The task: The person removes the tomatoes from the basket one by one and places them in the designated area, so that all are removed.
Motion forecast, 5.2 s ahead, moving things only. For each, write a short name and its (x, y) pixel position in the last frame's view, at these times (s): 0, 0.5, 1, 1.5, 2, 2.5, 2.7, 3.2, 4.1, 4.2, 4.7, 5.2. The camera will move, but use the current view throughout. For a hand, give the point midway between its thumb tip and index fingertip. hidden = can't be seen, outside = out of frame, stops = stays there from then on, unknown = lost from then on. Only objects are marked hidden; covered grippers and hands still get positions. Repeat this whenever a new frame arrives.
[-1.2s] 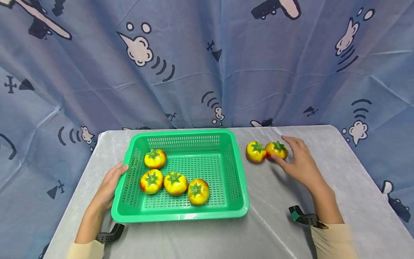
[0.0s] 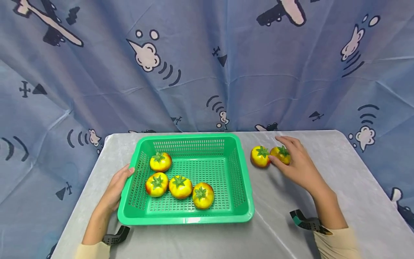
right hand: (278, 148) (266, 147) (254, 146) (242, 145) (231, 145) (216, 148) (209, 150) (198, 152) (180, 156) (178, 157) (171, 158) (169, 159)

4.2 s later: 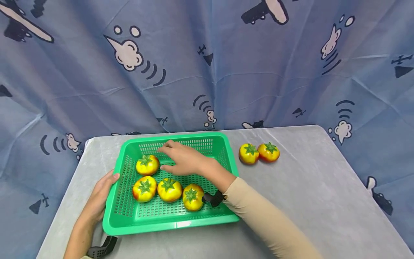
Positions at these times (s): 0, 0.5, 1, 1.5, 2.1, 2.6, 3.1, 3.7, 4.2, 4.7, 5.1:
yellow-red tomato with green stem: (148, 165) (148, 165) (148, 165) (147, 166) (147, 166) (149, 167) (151, 166) (156, 161) (166, 159) (180, 156) (191, 156)
right hand: (166, 159) (159, 161) (157, 162) (154, 163) (151, 167) (152, 167) (155, 166) (157, 162) (167, 160) (182, 158) (192, 158)

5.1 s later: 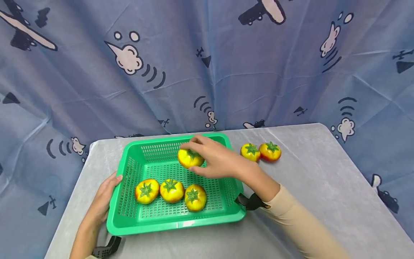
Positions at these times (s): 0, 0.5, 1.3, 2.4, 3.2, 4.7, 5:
yellow-red tomato with green stem: (191, 157) (207, 151) (230, 147) (251, 148) (265, 146) (290, 144) (292, 146)
right hand: (193, 158) (208, 153) (232, 147) (253, 148) (266, 147) (292, 144) (294, 145)

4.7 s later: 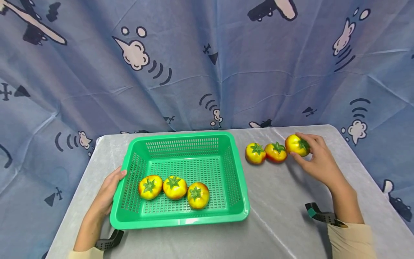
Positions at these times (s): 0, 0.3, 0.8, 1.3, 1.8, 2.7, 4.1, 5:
right hand: (300, 145) (301, 146) (302, 148) (302, 150) (301, 151) (300, 151) (301, 148) (283, 150)

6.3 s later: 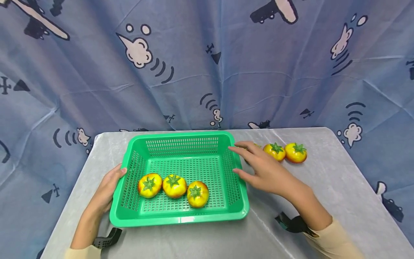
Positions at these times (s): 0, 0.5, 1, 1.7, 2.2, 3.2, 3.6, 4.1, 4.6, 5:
yellow-red tomato with green stem: (197, 194) (197, 194) (197, 194) (197, 194) (197, 195) (196, 192) (198, 192) (197, 184) (203, 180) (209, 173)
right hand: (238, 160) (223, 164) (209, 172) (197, 189) (201, 197) (201, 195) (207, 195) (203, 187) (206, 183) (211, 175)

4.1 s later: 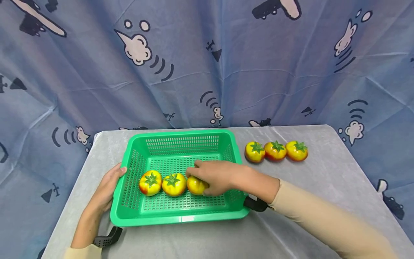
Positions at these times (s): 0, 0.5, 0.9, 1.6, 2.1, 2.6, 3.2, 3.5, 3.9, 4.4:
yellow-red tomato with green stem: (198, 183) (203, 179) (210, 173) (229, 164) (251, 164) (260, 164) (261, 166) (260, 169) stops
right hand: (204, 187) (206, 182) (212, 174) (230, 165) (253, 164) (262, 164) (263, 165) (262, 169) stops

